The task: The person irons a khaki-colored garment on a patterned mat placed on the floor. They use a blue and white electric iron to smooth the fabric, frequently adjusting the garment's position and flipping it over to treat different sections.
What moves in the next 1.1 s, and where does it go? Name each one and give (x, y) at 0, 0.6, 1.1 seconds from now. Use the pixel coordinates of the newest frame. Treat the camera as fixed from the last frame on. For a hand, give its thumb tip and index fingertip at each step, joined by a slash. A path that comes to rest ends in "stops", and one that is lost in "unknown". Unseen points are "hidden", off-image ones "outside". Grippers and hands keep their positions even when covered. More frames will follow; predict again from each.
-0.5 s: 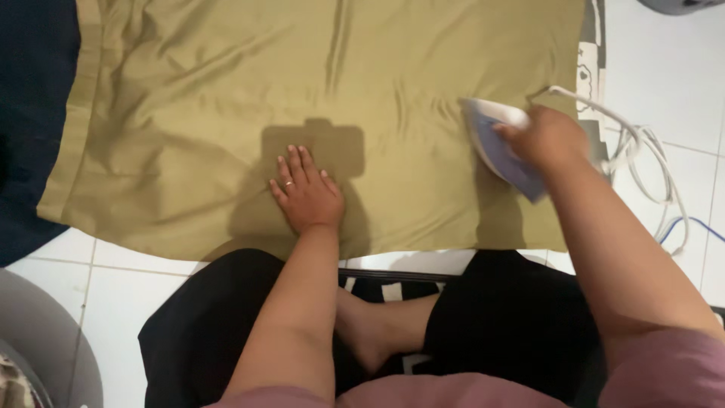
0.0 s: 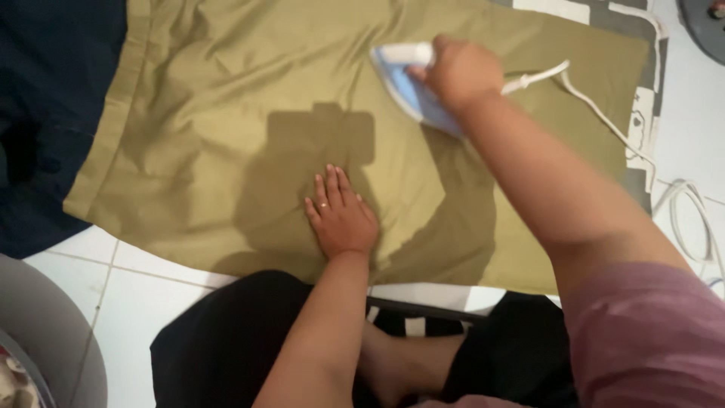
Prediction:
blue and white electric iron: (419, 91) (472, 26) (410, 78)
right hand: (409, 73)/(440, 57) (468, 2)/outside (414, 52)/(444, 26)

